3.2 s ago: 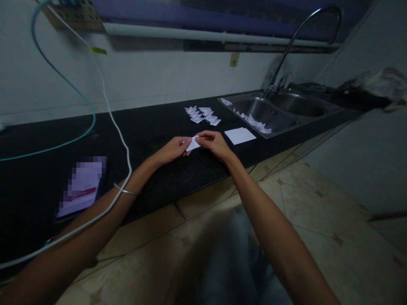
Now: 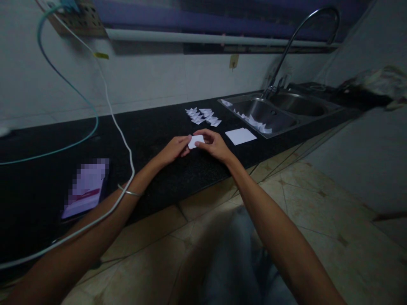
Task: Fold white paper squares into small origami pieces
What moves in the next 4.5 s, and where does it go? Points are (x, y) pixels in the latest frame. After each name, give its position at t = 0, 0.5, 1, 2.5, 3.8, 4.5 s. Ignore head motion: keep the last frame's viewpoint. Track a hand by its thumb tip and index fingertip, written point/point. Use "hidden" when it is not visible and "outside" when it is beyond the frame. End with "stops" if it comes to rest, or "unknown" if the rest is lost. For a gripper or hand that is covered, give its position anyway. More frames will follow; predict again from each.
left hand: (195, 136)/(189, 150) (195, 140)/(191, 147) (194, 139)/(190, 145) (197, 140)/(192, 151) (200, 144)/(193, 155) (200, 144)/(196, 154)

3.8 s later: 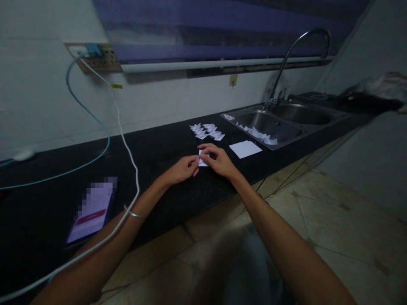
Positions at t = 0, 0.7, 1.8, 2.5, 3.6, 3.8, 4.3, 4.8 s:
left hand: (204, 160)/(197, 171) (204, 160)/(201, 170) (202, 155)/(198, 164) (197, 151)/(194, 160) (200, 154)/(198, 163) stops
right hand: (199, 156)/(201, 158) (200, 155)/(203, 152) (202, 154)/(205, 156) (205, 161)/(198, 149) (202, 156)/(203, 152) (202, 156)/(202, 156) (201, 166)/(194, 167) (200, 165)/(195, 165)

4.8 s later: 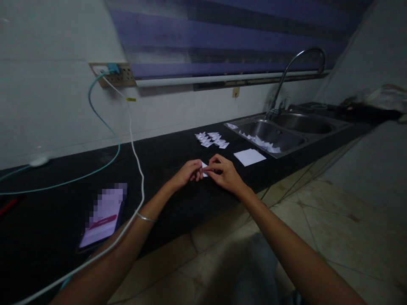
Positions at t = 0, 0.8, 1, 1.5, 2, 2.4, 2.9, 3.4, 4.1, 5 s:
folded white paper piece: (204, 169) (206, 171) (204, 170) (208, 170) (208, 170) (208, 173) (205, 167) (205, 170) (207, 169) (209, 178)
left hand: (206, 163)/(203, 171) (205, 163)/(203, 172) (205, 164)/(203, 173) (206, 163)/(203, 171) (210, 165)/(208, 177) (210, 166)/(207, 177) (205, 158)/(203, 170) (208, 161)/(205, 170) (210, 167)/(206, 171) (211, 173)/(203, 184)
right hand: (207, 172)/(203, 172) (207, 167)/(207, 172) (206, 169)/(206, 173) (207, 171)/(207, 174) (207, 167)/(209, 173) (207, 169)/(211, 178) (206, 170)/(208, 164) (206, 174)/(209, 169) (206, 174)/(206, 173) (208, 168)/(209, 168)

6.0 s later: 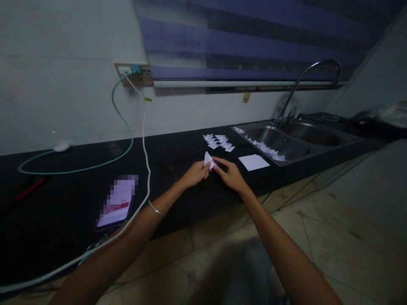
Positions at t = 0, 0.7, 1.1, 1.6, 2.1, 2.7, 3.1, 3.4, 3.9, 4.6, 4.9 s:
left hand: (212, 162)/(208, 174) (212, 164)/(208, 175) (213, 159)/(209, 172) (213, 159)/(207, 173) (213, 160)/(208, 175) (213, 160)/(211, 169) (210, 157)/(210, 163) (211, 157)/(211, 163) (213, 160)/(212, 164) (212, 159)/(212, 160) (212, 161)/(211, 157)
right hand: (214, 166)/(210, 158) (214, 167)/(211, 164) (217, 171)/(206, 163) (235, 153)/(218, 157) (214, 164)/(213, 169) (212, 169)/(215, 175) (215, 166)/(213, 167) (217, 163)/(215, 162) (219, 160)/(218, 161) stops

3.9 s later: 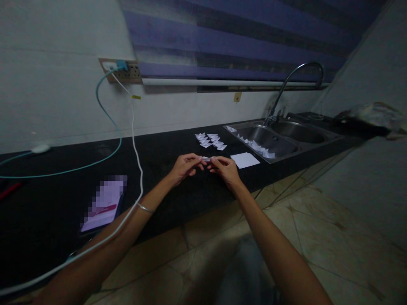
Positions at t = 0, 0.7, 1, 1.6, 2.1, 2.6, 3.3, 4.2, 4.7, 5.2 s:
folded white paper piece: (205, 160) (206, 158) (206, 158) (202, 161) (206, 162) (202, 161) (200, 166) (199, 166) (202, 165) (201, 162)
left hand: (204, 158)/(204, 163) (203, 158)/(204, 159) (204, 160)/(203, 156) (208, 166)/(206, 167) (206, 165)/(210, 171) (203, 160)/(202, 164) (200, 168)/(200, 167) (201, 169)/(200, 168) (205, 168)/(200, 172) (203, 162)/(200, 170)
right hand: (211, 159)/(209, 160) (211, 160)/(212, 161) (211, 160)/(212, 161) (209, 163)/(211, 162) (211, 163)/(213, 163) (209, 164)/(207, 162) (205, 173)/(205, 169) (204, 175)/(203, 171) (209, 170)/(212, 167) (211, 166)/(209, 166)

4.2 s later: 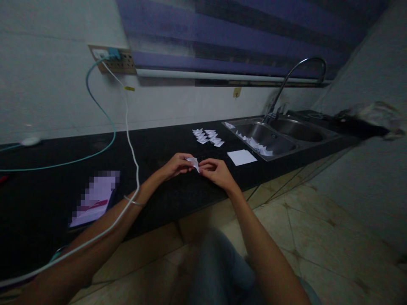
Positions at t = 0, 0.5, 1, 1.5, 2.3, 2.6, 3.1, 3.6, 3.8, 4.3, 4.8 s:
folded white paper piece: (194, 163) (197, 161) (197, 158) (197, 159) (193, 158) (192, 163) (193, 168) (194, 171) (195, 174) (197, 169) (199, 169)
left hand: (196, 165)/(195, 164) (200, 164)/(196, 168) (199, 158)/(195, 167) (200, 159)/(197, 167) (196, 154)/(193, 155) (197, 165)/(197, 160) (193, 165)/(196, 163) (199, 167)/(201, 170) (198, 171)/(200, 173) (201, 163)/(195, 171) (203, 164)/(200, 172)
right hand: (199, 171)/(199, 167) (205, 167)/(208, 164) (206, 162)/(205, 162) (203, 163)/(203, 163) (203, 160)/(201, 162) (201, 164)/(201, 166) (201, 164)/(200, 165) (200, 166)/(200, 168) (201, 168)/(201, 169) (204, 162)/(205, 163) (201, 164)/(201, 166)

